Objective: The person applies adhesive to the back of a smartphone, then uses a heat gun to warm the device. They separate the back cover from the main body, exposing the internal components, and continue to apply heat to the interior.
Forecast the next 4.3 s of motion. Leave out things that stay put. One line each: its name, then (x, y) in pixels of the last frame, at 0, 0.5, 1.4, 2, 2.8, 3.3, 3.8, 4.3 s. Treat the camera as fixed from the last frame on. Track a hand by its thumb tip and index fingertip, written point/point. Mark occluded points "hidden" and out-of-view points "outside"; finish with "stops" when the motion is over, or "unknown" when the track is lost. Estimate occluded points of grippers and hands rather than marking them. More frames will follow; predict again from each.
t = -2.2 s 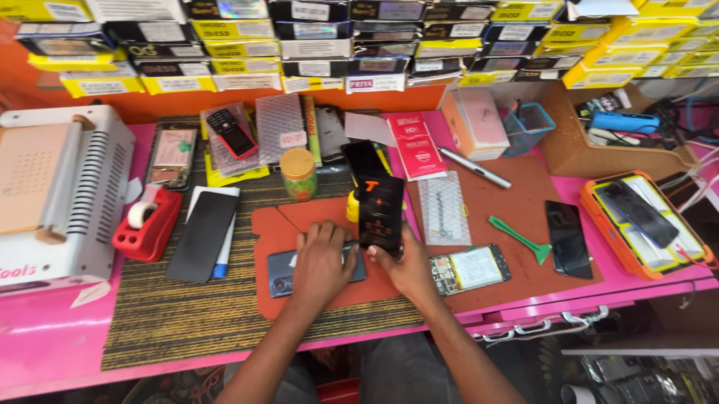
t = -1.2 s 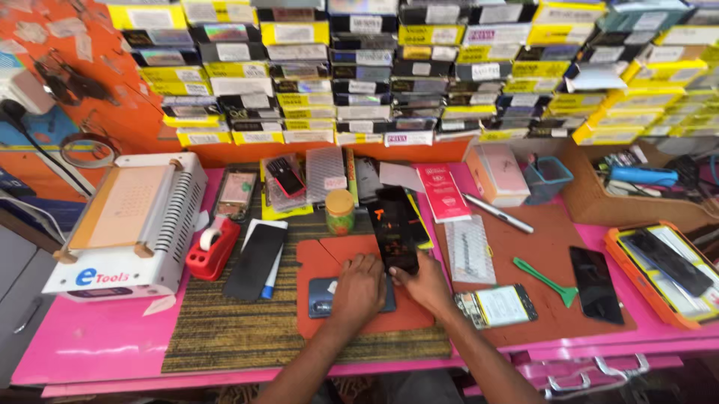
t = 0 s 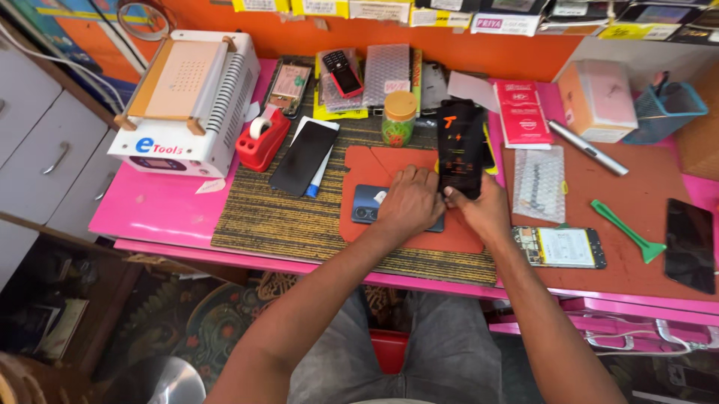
dark blue smartphone with white stickers: (395, 210) (395, 210) (395, 210) (395, 210) (392, 217) (390, 218) (392, 219) (416, 224)
glossy black plastic sheet with orange logo: (461, 150) (464, 154) (456, 161) (444, 159) (379, 141) (422, 160) (477, 201) (504, 192)
left hand: (439, 200)/(431, 182) (439, 198)/(432, 192) (370, 180)/(362, 178) (367, 175)/(362, 184) (366, 174)/(358, 183) (396, 224)/(361, 191) (413, 238)/(388, 187) (435, 233)/(402, 179)
right hand: (447, 190)/(454, 179) (449, 190)/(457, 176) (445, 196)/(453, 185) (434, 191)/(444, 174) (379, 177)/(385, 167) (412, 197)/(422, 185) (444, 231)/(450, 220) (457, 219)/(474, 204)

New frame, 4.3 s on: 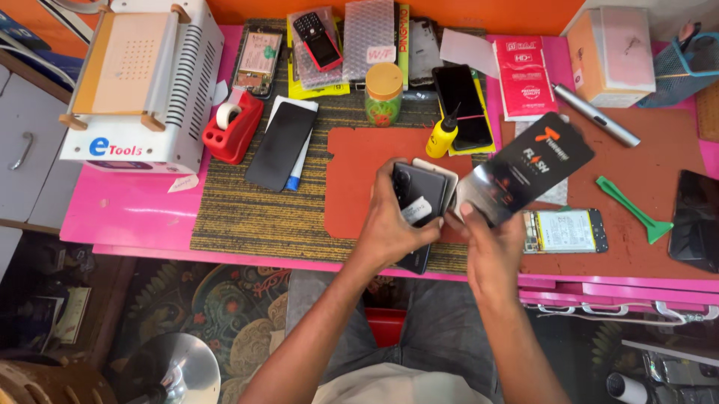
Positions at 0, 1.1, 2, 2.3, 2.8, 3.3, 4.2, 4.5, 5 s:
dark blue smartphone with white stickers: (417, 214) (379, 208) (407, 208) (408, 207) (399, 215) (401, 228) (413, 219) (404, 219) (427, 227)
glossy black plastic sheet with orange logo: (521, 171) (504, 198) (461, 186) (450, 188) (448, 179) (450, 180) (446, 176) (439, 181) (599, 207)
left hand: (439, 222)/(400, 159) (358, 197)/(397, 145) (420, 211)/(396, 140) (412, 206)/(402, 133) (403, 240)/(403, 136) (398, 262)/(410, 150) (412, 230)/(420, 141) (407, 224)/(408, 143) (456, 244)/(431, 170)
right hand: (464, 204)/(485, 184) (452, 233)/(487, 205) (436, 233)/(481, 192) (415, 256)/(413, 213) (398, 275)/(400, 224) (399, 279)/(401, 230) (418, 261)/(403, 223) (404, 261)/(399, 227) (506, 244)/(521, 229)

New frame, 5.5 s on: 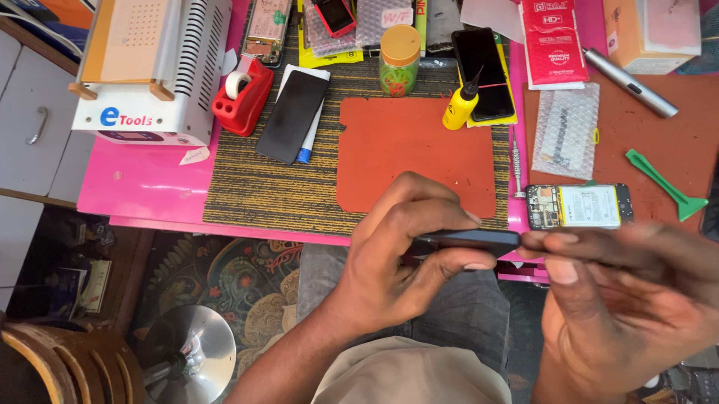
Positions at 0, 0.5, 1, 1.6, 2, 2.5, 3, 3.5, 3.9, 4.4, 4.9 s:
dark blue smartphone with white stickers: (463, 240) (460, 247) (422, 213) (428, 173) (416, 169) (407, 175) (399, 196) (400, 204) (399, 205) (412, 191) (409, 198)
glossy black plastic sheet with orange logo: (629, 245) (618, 267) (584, 211) (544, 125) (528, 139) (521, 149) (489, 203) (485, 224) (474, 226) (528, 160) (529, 179)
left hand: (490, 265)/(457, 219) (482, 272)/(451, 223) (359, 150)/(356, 125) (379, 171)/(366, 151) (373, 168)/(364, 153) (366, 168)/(358, 154) (400, 212)/(413, 196) (413, 235)/(425, 220) (416, 231)/(428, 216) (454, 190)/(447, 169) (448, 208)/(449, 191)
right hand: (563, 251)/(611, 247) (557, 261)/(615, 262) (502, 272)/(507, 249) (476, 182)/(486, 170) (461, 184)/(471, 172) (447, 195)/(458, 180) (424, 225)/(433, 200) (436, 232)/(433, 209) (445, 228)/(441, 210) (461, 196)/(462, 191) (458, 205)/(463, 193)

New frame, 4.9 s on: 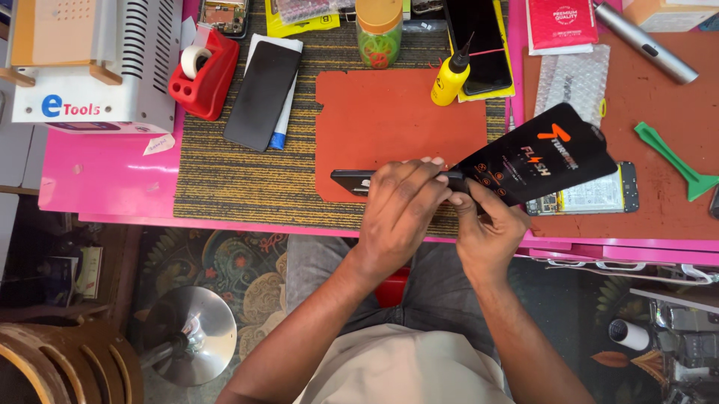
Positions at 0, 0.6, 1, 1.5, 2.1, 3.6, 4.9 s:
dark blue smartphone with white stickers: (399, 184) (408, 183) (385, 154) stops
glossy black plastic sheet with orange logo: (535, 159) (543, 158) (569, 123) (522, 156) (503, 126) (473, 116) (469, 106)
left hand: (442, 196)/(444, 179) (447, 204)/(454, 170) (415, 184)/(433, 142) (433, 175)/(435, 151) (434, 174)/(432, 147) (436, 168)/(431, 149) (438, 164)/(433, 148)
right hand: (453, 189)/(460, 174) (459, 190)/(465, 178) (492, 177)/(587, 141) (465, 165)/(472, 155) (457, 157)/(465, 151) (453, 154)/(462, 138) (448, 146)/(459, 135)

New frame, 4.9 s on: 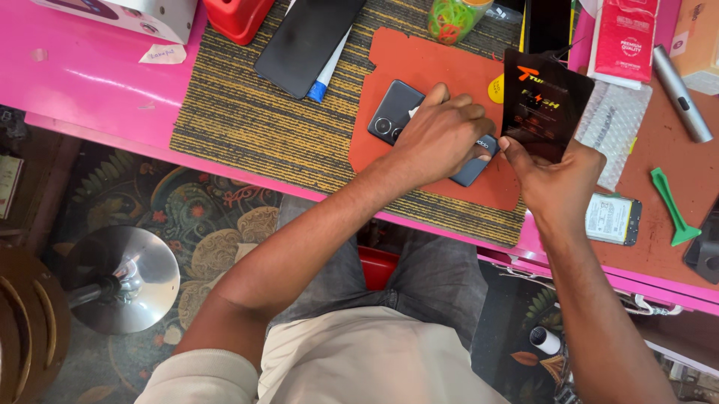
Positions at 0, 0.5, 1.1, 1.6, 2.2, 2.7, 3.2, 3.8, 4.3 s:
glossy black plastic sheet with orange logo: (543, 108) (543, 103) (550, 101) (558, 96) (554, 96) (564, 68) (559, 83) (576, 85) (557, 81)

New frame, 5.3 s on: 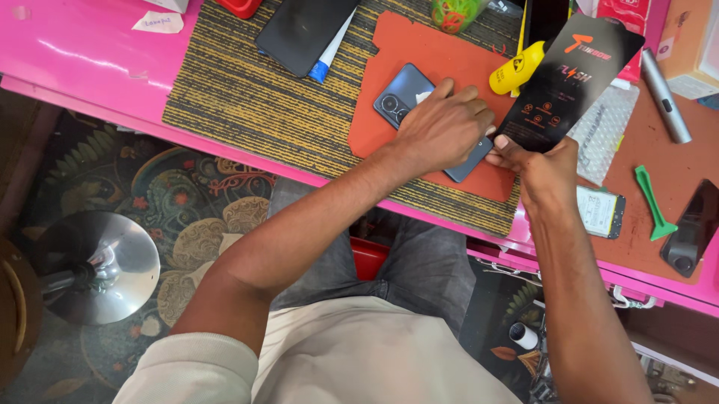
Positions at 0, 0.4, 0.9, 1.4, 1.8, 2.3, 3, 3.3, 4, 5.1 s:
dark blue smartphone with white stickers: (434, 122) (433, 121) (438, 120) (437, 120) (436, 117) (435, 118) (433, 118) (433, 122) (431, 119) (475, 130)
glossy black plastic sheet with orange logo: (566, 88) (568, 90) (584, 96) (581, 101) (582, 96) (577, 88) (580, 98) (573, 103) (557, 87) (577, 88)
left hand: (481, 134)/(476, 130) (471, 130)/(476, 125) (486, 125)/(480, 122) (492, 124)/(480, 123) (489, 127)/(482, 123) (485, 126)/(478, 123) (482, 119)/(475, 118) (480, 120)/(473, 118) (492, 108)/(476, 109) (508, 81)/(537, 63)
right hand: (498, 138)/(506, 128) (498, 140)/(506, 130) (505, 138)/(514, 129) (505, 138)/(517, 130) (505, 135)/(513, 131) (500, 132)/(509, 124) (499, 134)/(509, 130) (498, 137)/(510, 131) (498, 129)/(505, 118) (527, 126)/(521, 120)

